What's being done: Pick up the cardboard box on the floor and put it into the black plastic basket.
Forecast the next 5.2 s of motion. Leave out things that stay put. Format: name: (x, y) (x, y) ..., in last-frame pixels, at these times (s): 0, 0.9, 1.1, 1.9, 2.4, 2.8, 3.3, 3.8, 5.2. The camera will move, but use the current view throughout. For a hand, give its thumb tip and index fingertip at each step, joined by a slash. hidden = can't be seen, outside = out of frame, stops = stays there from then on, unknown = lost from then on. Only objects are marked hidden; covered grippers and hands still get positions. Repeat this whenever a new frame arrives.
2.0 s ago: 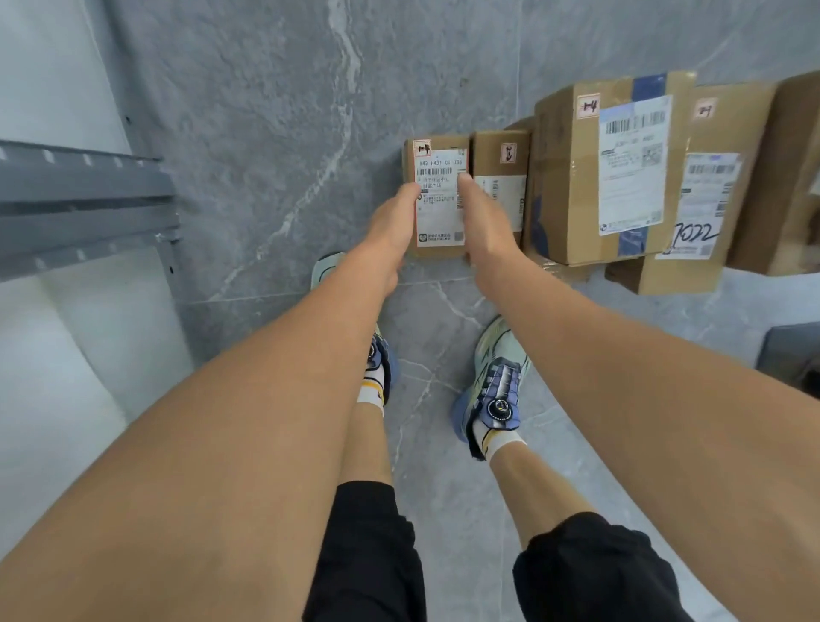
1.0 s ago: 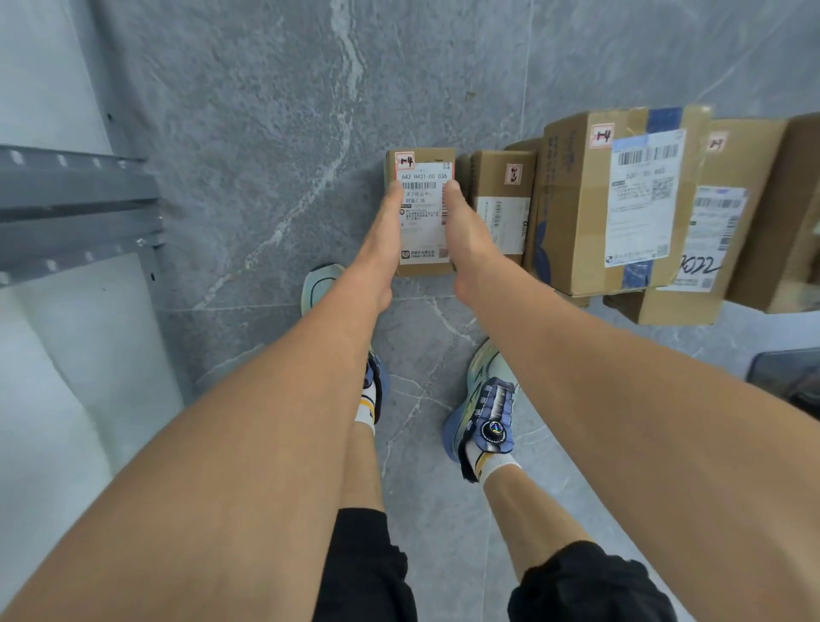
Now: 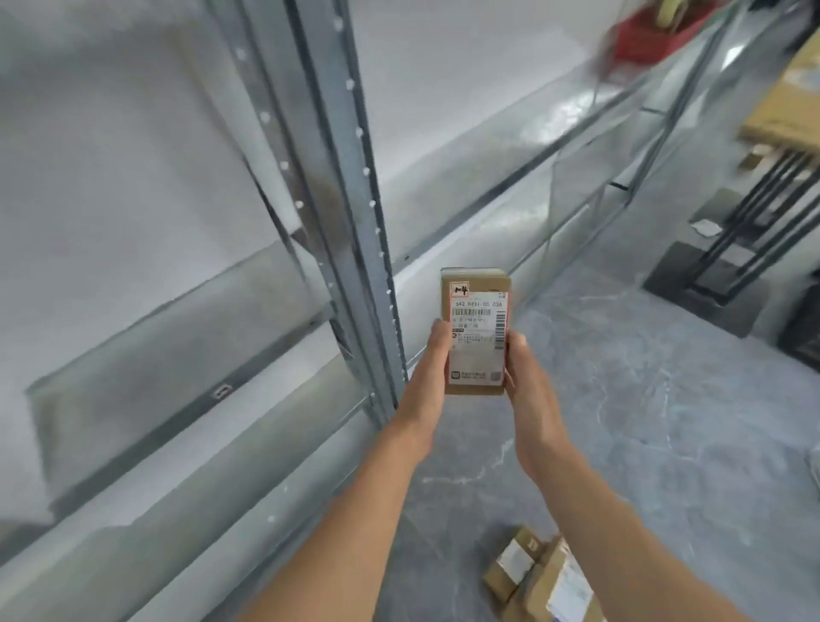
small cardboard box with orange-edged label: (477, 333) hidden hidden hidden hidden hidden hidden outside outside

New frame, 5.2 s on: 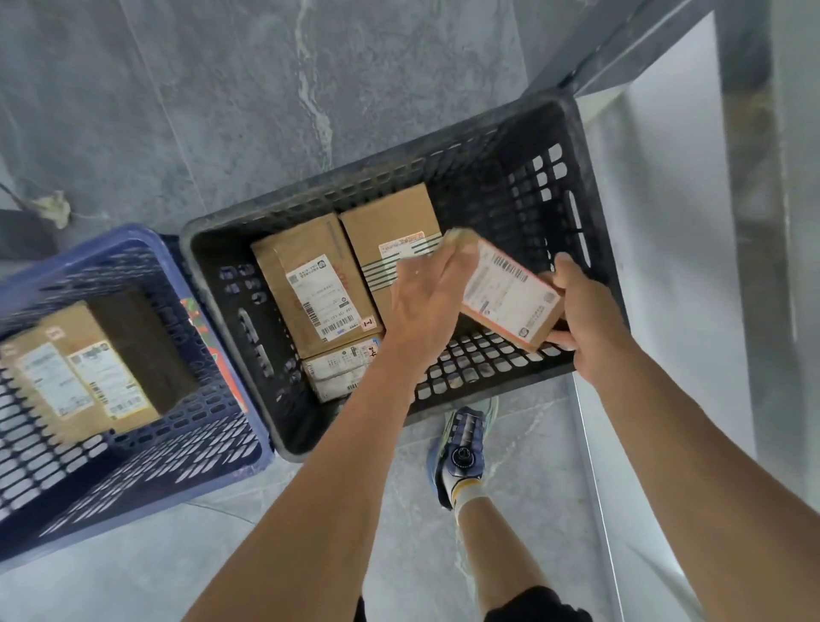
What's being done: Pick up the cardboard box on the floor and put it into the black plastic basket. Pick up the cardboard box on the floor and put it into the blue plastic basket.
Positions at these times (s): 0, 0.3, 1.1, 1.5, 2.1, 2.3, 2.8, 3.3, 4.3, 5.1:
small cardboard box with orange-edged label: (507, 294) (494, 242) (468, 218) stops
left hand: (473, 243)/(485, 268) (493, 197)/(475, 178) (469, 214)/(450, 194) (524, 24)/(479, 63) unknown
right hand: (556, 261)/(529, 288) (541, 246)/(511, 257) (524, 211)/(504, 219) outside unknown

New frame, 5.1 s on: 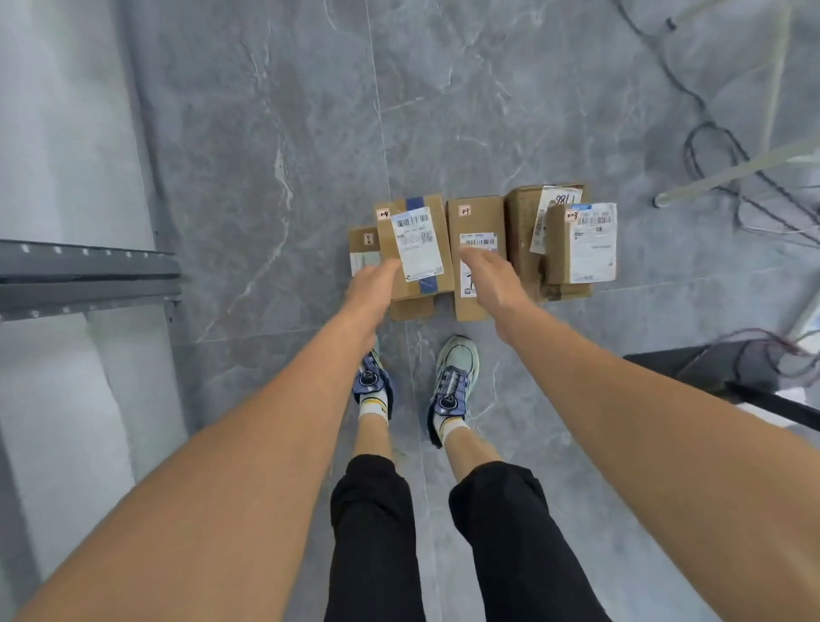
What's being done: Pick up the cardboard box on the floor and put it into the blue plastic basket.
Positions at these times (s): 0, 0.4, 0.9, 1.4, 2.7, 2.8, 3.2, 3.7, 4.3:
cardboard box with blue tape: (415, 246) (415, 246) (409, 239) outside hidden hidden hidden hidden hidden
left hand: (397, 263)/(398, 268) (395, 247)/(395, 251) (392, 230)/(395, 233) outside unknown
right hand: (462, 244)/(463, 251) (449, 236)/(436, 249) (438, 224)/(426, 235) outside unknown

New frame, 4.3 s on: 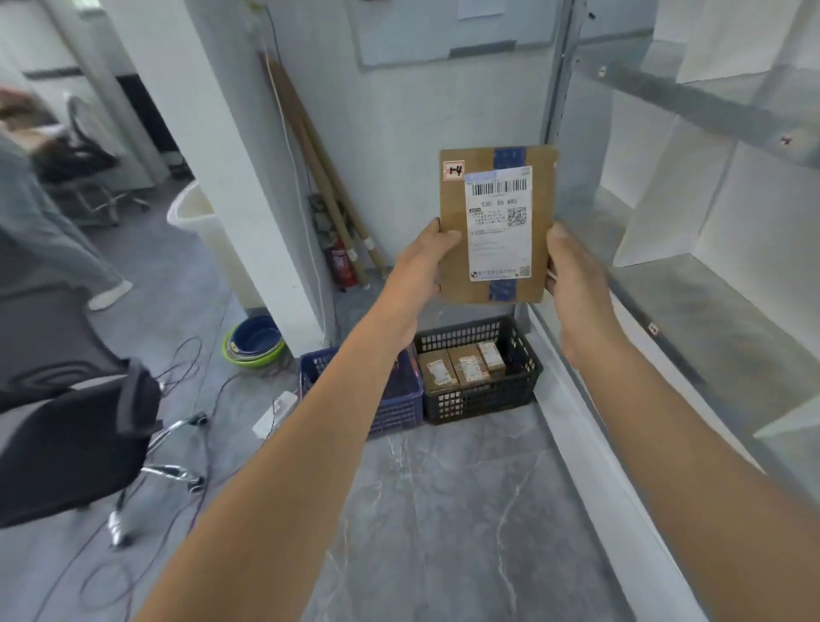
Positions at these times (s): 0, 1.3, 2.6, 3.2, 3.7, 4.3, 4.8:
cardboard box with blue tape: (497, 224) (351, 273) (372, 366) (373, 368) (362, 299) hidden hidden
left hand: (456, 236)/(463, 225) (344, 283)/(345, 292) (371, 367)/(369, 376) (367, 369)/(366, 376) (370, 268)/(372, 273) (403, 99)/(409, 105) (485, 72)/(502, 88)
right hand: (549, 229)/(519, 230) (378, 281)/(370, 288) (387, 369)/(384, 372) (382, 366)/(392, 371) (391, 264)/(396, 268) (428, 78)/(446, 83) (509, 48)/(537, 63)

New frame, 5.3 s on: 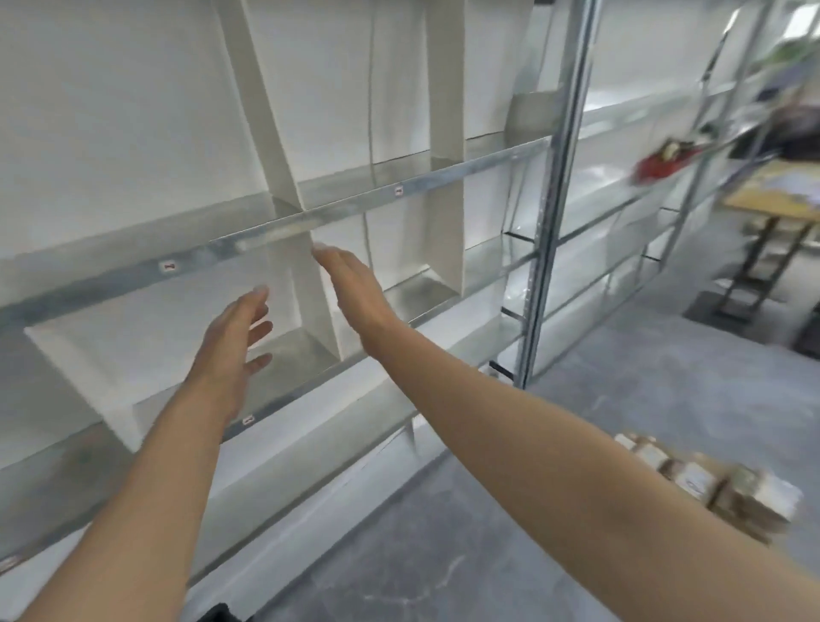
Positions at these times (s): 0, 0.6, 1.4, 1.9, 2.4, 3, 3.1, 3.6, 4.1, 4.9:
narrow cardboard box with white label: (624, 444) (624, 444) (624, 444) (624, 444) (624, 444) (624, 444) (624, 444) (624, 444) (618, 440) (627, 394)
left hand: (265, 285)/(270, 292) (556, 253)/(551, 263) (634, 323)/(633, 334) (649, 342)/(648, 347) (635, 363)/(632, 372) (623, 410)/(619, 423) (623, 416)/(625, 427) (622, 424)/(625, 437) (615, 422)/(620, 436) (620, 376)/(632, 386)
right hand: (312, 249)/(315, 254) (595, 241)/(587, 251) (672, 320)/(671, 337) (683, 346)/(675, 362) (662, 372)/(656, 387) (642, 416)/(633, 432) (641, 421)/(632, 434) (634, 436)/(626, 440) (630, 426)/(618, 435) (644, 387)/(626, 389)

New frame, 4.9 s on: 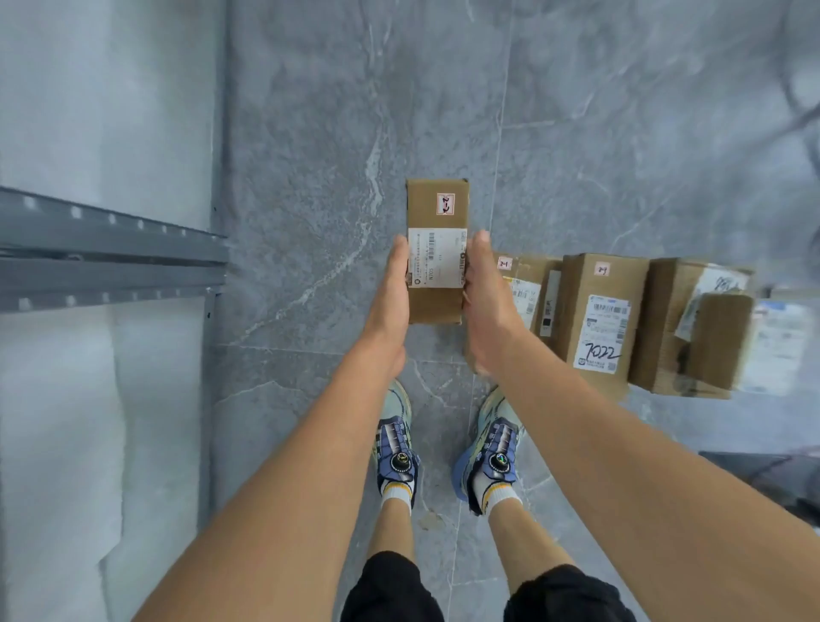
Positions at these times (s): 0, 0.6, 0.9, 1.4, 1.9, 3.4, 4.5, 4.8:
narrow cardboard box with white label: (437, 253) hidden hidden hidden hidden hidden outside outside

